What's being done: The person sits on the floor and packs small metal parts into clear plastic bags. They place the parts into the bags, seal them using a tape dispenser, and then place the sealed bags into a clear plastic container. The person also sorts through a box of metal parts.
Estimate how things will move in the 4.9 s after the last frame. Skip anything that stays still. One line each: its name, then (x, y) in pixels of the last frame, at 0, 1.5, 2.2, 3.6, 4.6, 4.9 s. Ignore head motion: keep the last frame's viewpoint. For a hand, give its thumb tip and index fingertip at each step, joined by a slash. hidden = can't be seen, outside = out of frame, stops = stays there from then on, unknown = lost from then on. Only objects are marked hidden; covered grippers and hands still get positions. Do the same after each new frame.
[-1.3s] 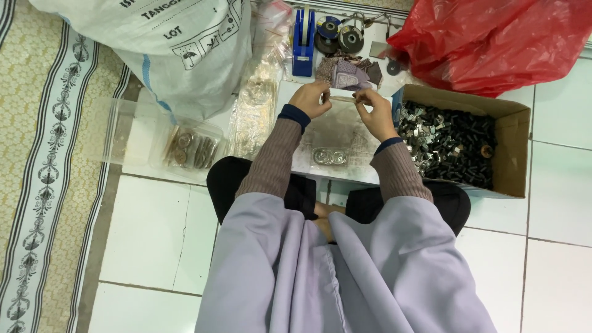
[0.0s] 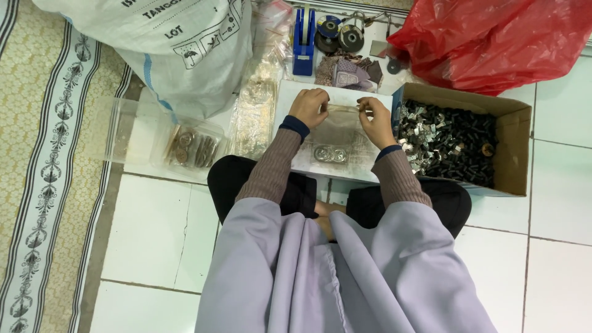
clear plastic bag of metal rings: (337, 137) (336, 142) (334, 142) (334, 143) (336, 142) (336, 149)
left hand: (326, 110)/(324, 109) (329, 127)/(327, 119) (325, 126)/(322, 125) (322, 131)/(322, 128) (326, 128)/(324, 124) (326, 137)/(323, 130)
right hand: (362, 110)/(360, 109) (352, 125)/(354, 122) (348, 131)/(349, 128) (346, 137)/(349, 132) (349, 129)/(350, 125) (347, 138)/(349, 133)

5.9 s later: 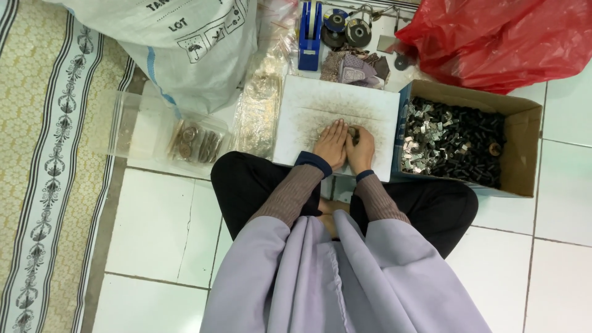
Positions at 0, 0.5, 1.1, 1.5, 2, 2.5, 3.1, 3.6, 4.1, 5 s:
clear plastic bag of metal rings: (346, 144) (348, 144) (345, 143) (337, 133) (343, 137) (345, 138) (344, 138) (344, 136) (345, 139) (276, 115)
left hand: (346, 144)/(348, 123) (347, 145)/(350, 124) (346, 142)/(349, 121) (329, 124)/(331, 130) (333, 119)/(327, 136) (334, 127)/(336, 137) (334, 129)/(334, 121) (345, 127)/(342, 122) (332, 126)/(335, 131) (272, 114)/(273, 110)
right hand: (347, 133)/(351, 127) (349, 134)/(353, 126) (349, 133)/(349, 127) (355, 122)/(356, 114) (360, 122)/(361, 116) (363, 126)/(365, 121) (360, 125)/(362, 121) (364, 119)/(362, 115) (369, 122)/(369, 118) (330, 78)/(332, 76)

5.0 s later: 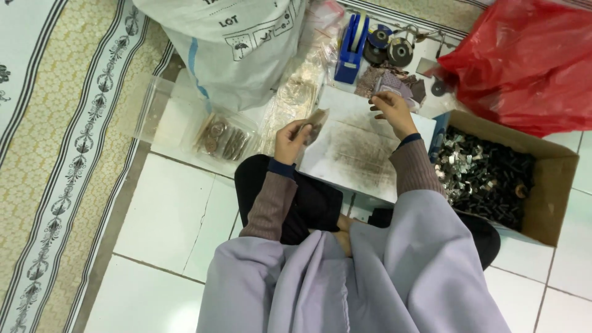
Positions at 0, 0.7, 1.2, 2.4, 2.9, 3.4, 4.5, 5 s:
clear plastic bag of metal rings: (314, 128) (324, 123) (331, 125) stops
left hand: (310, 126)/(311, 122) (315, 121)/(317, 120) (323, 123)/(325, 120) (326, 124)/(328, 120) stops
right hand: (372, 97)/(374, 95) (362, 57)/(363, 58) (357, 56)/(358, 60) (362, 49)/(375, 54) (368, 39)/(383, 41) (367, 46)/(381, 46) (349, 75)/(356, 78) (348, 82)/(357, 76)

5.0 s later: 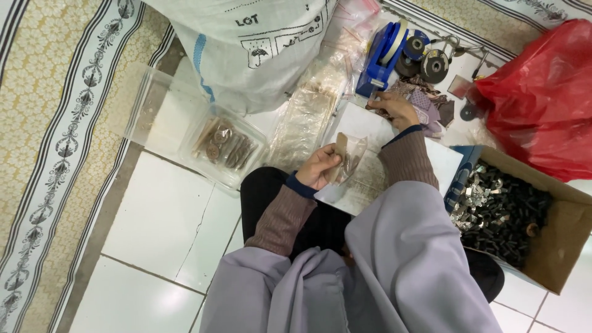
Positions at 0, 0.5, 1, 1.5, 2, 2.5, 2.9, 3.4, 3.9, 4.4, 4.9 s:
clear plastic bag of metal rings: (349, 158) (349, 162) (358, 173) (359, 173) (358, 174) (347, 147) (374, 174) (385, 204) (389, 211) (390, 208) (390, 216)
left hand: (340, 156)/(343, 152) (340, 160)/(344, 156) (352, 170)/(355, 166) (355, 175)/(358, 171) (352, 172)/(356, 168) (343, 145)/(345, 137) (372, 178)/(375, 162) (386, 207)/(393, 184) (388, 223)/(401, 196) (391, 194)/(404, 190) (391, 202)/(404, 198)
right hand: (366, 100)/(376, 92) (363, 103)/(372, 93) (359, 101)/(365, 100) (361, 98)/(372, 99) (366, 109)/(379, 107) (391, 127)/(392, 132) (395, 201)/(392, 209) (393, 214)/(398, 228) (394, 220)/(399, 233) (393, 214)/(397, 220) (394, 224)/(398, 220)

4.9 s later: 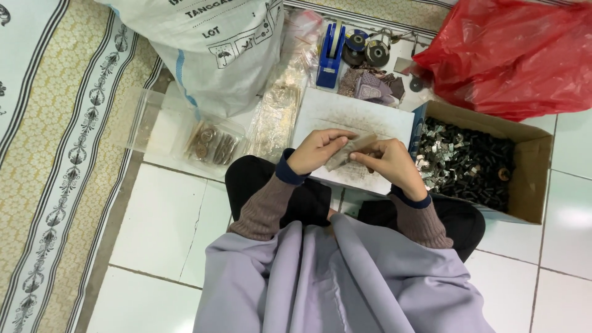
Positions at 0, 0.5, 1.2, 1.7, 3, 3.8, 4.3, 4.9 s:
clear plastic bag of metal rings: (351, 152) (348, 153) (354, 159) (363, 159) stops
left hand: (347, 137)/(359, 133) (344, 136)/(357, 133) (350, 140)/(362, 136) (350, 175)/(355, 133) (361, 164)/(358, 159) (374, 165)/(370, 155) (372, 170)/(368, 162) (368, 168)/(367, 165)
right hand: (354, 155)/(360, 156) (354, 155)/(361, 156) (356, 170)/(358, 163) (360, 172)/(362, 167) (369, 159)/(368, 156) (373, 147)/(370, 144) (365, 154)/(365, 155) (368, 146)/(367, 151)

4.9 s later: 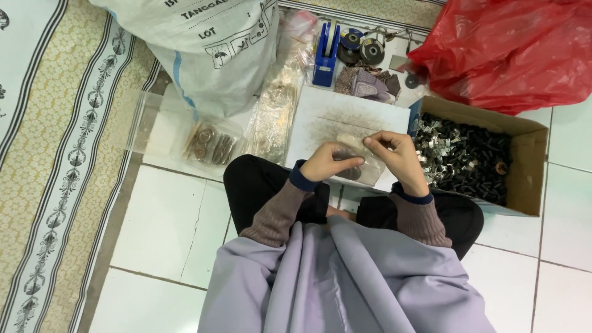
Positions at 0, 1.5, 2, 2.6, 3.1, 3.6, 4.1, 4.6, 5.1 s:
clear plastic bag of metal rings: (360, 158) (364, 154) (359, 149) (374, 149) (381, 153) (391, 159) (382, 156) (378, 145) (376, 149)
left hand: (364, 163)/(363, 160) (365, 145)/(362, 151) (358, 134)/(357, 142) (379, 145)/(375, 138) (370, 160)/(361, 145) (379, 157)/(382, 150) (367, 153)/(367, 140) (379, 167)/(372, 150) (368, 160)/(361, 154)
right hand: (364, 141)/(363, 146) (367, 140)/(365, 138) (359, 152)/(364, 137) (379, 151)/(375, 157) (380, 163)/(378, 150) (381, 170)/(380, 153) (370, 169)/(369, 164) (381, 159)/(383, 155) (370, 161)/(375, 158)

